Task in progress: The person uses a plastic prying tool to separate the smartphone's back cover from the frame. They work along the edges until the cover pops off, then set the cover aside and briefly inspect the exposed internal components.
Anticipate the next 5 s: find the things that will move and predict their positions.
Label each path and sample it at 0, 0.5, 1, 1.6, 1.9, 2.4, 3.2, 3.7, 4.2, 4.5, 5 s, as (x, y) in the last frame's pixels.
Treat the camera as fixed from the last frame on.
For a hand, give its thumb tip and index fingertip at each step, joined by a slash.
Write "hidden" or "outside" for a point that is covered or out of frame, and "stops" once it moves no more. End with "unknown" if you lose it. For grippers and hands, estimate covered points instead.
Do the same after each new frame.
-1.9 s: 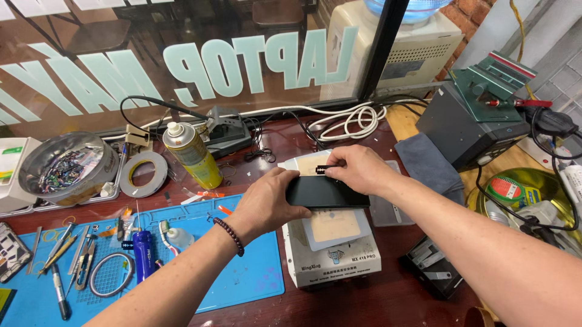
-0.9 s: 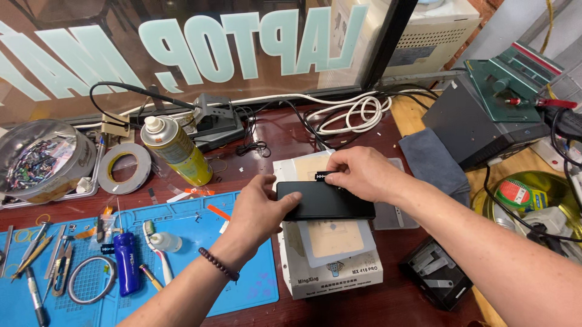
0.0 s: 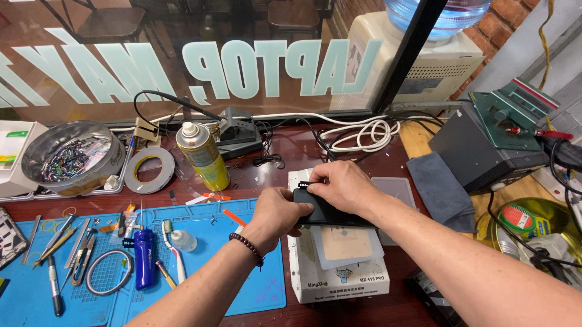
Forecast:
razor blade: (307, 185) (306, 184) (304, 185) (306, 183) (316, 182) (326, 184) (327, 182) (339, 184) (340, 185) (340, 182) (345, 183)
right hand: (311, 189)/(314, 184) (308, 188)/(313, 183) (309, 187)/(311, 181) (311, 186)/(314, 181) (319, 186)/(323, 182) (331, 185)/(334, 184) (329, 186)/(334, 183) (343, 185)/(347, 184) (343, 186)/(344, 181) (342, 185)/(346, 184) (350, 187)/(351, 186)

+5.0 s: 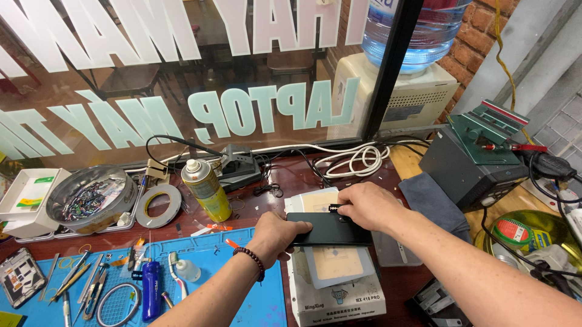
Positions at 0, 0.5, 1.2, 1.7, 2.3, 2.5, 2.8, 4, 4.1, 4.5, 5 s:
razor blade: (336, 208) (339, 207) (347, 208) (350, 207) (335, 181) (300, 196) (265, 223) (229, 275) stops
orange plastic prying strip: (235, 245) (235, 245) (235, 245) (235, 245) (235, 245) hidden hidden (241, 250) (243, 250) (292, 204) (305, 205)
left hand: (311, 226)/(299, 235) (311, 225)/(299, 235) (310, 225)/(297, 234) (310, 225)/(297, 233) (308, 215)/(281, 215) (281, 207)/(282, 218) (247, 225)/(259, 227) (236, 248)/(227, 235) (235, 241)/(230, 238) (273, 201)/(270, 206) (304, 205)/(299, 210)
right hand: (341, 212)/(343, 210) (344, 210)/(346, 209) (351, 211)/(352, 210) (355, 211)/(357, 207) (337, 188)/(337, 185) (305, 202)/(303, 199) (267, 229)/(269, 228) (360, 212)/(353, 210) (360, 211)/(354, 210) (317, 192)/(313, 179) (309, 204)/(304, 204)

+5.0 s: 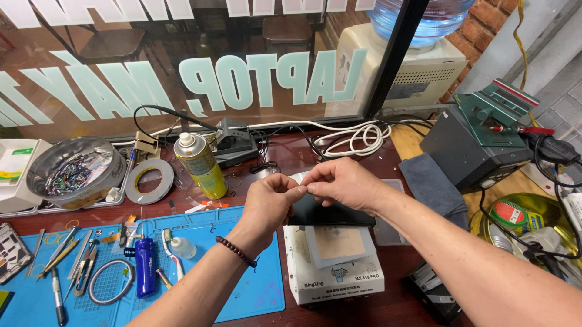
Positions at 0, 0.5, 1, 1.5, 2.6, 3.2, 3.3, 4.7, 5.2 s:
orange plastic prying strip: (305, 188) (304, 184) (302, 189) (302, 188) (336, 180) (334, 191) (333, 190) (311, 187) (303, 186)
left hand: (305, 188)/(299, 193) (300, 207)/(285, 204) (301, 209)/(293, 208) (301, 209)/(291, 207) (312, 230)/(297, 191) (312, 231)/(298, 194) (312, 230)/(297, 192) (313, 220)/(298, 197) (313, 220)/(298, 197)
right hand: (309, 187)/(304, 187) (310, 182)/(306, 179) (308, 185)/(304, 183) (308, 186)/(304, 183) (331, 183)/(326, 180) (330, 193)/(324, 188) (329, 191)/(324, 186) (315, 186)/(313, 183) (308, 186)/(303, 183)

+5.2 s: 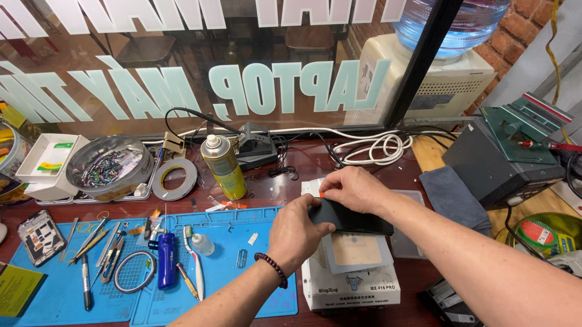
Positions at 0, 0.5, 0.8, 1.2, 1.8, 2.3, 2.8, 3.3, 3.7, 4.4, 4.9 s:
orange plastic prying strip: (323, 194) (322, 195) hidden hidden hidden (332, 195) (338, 195) (341, 194) (339, 194) (345, 195) (357, 196)
left hand: (332, 229)/(317, 205) (332, 229)/(318, 200) (332, 229)/(323, 197) (332, 228)/(323, 199) (329, 228)/(325, 212) (324, 227)/(331, 224) (352, 245)/(338, 222) (354, 243)/(338, 226) (352, 244)/(338, 226) (349, 247)/(345, 221) (356, 243)/(348, 224)
right hand: (328, 194)/(322, 191) (327, 195)/(322, 192) (328, 197)/(326, 192) (330, 196)/(328, 193) (335, 195)/(332, 193) (337, 196)/(333, 192) (343, 197)/(338, 193) (345, 195)/(341, 192) (343, 194)/(339, 194) (349, 196)/(344, 196) (362, 197)/(357, 196)

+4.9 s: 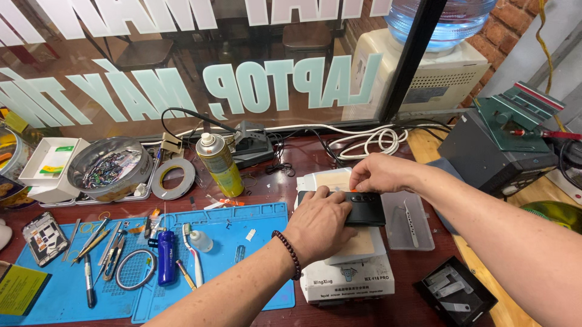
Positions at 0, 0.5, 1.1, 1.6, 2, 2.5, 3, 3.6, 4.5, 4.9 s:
orange plastic prying strip: (354, 191) (363, 191) (374, 193) (383, 199) (387, 201) (386, 203) (403, 222) (402, 224) (392, 224) (392, 226)
left hand: (353, 236)/(344, 217) (361, 241)/(359, 210) stops
right hand: (359, 191)/(354, 191) (368, 191)/(363, 191) (379, 193)/(374, 194) (384, 202)/(380, 200) (386, 204)/(383, 204) (385, 206)/(383, 207) (387, 209)/(384, 211) (386, 212)/(384, 213) (388, 219)/(386, 219) (388, 222)/(387, 221)

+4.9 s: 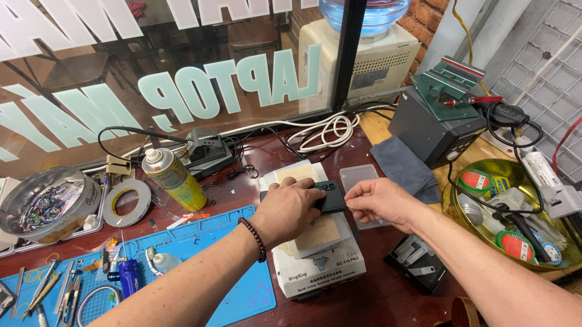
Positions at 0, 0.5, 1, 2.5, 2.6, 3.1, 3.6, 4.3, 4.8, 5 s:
orange plastic prying strip: (352, 207) (352, 207) hidden (297, 159) (298, 161) (302, 161) stops
left hand: (315, 216)/(321, 196) (315, 217)/(320, 192) (317, 216)/(310, 190) (305, 187)/(286, 162) (305, 189)/(292, 163) (310, 217)/(298, 174) (311, 219)/(298, 171) (309, 219)/(297, 168) stops
right hand: (348, 203)/(347, 203) (347, 202)/(346, 202) (347, 206)/(345, 205) (300, 161)/(301, 162) (301, 162)/(302, 162) (305, 161)/(305, 161) stops

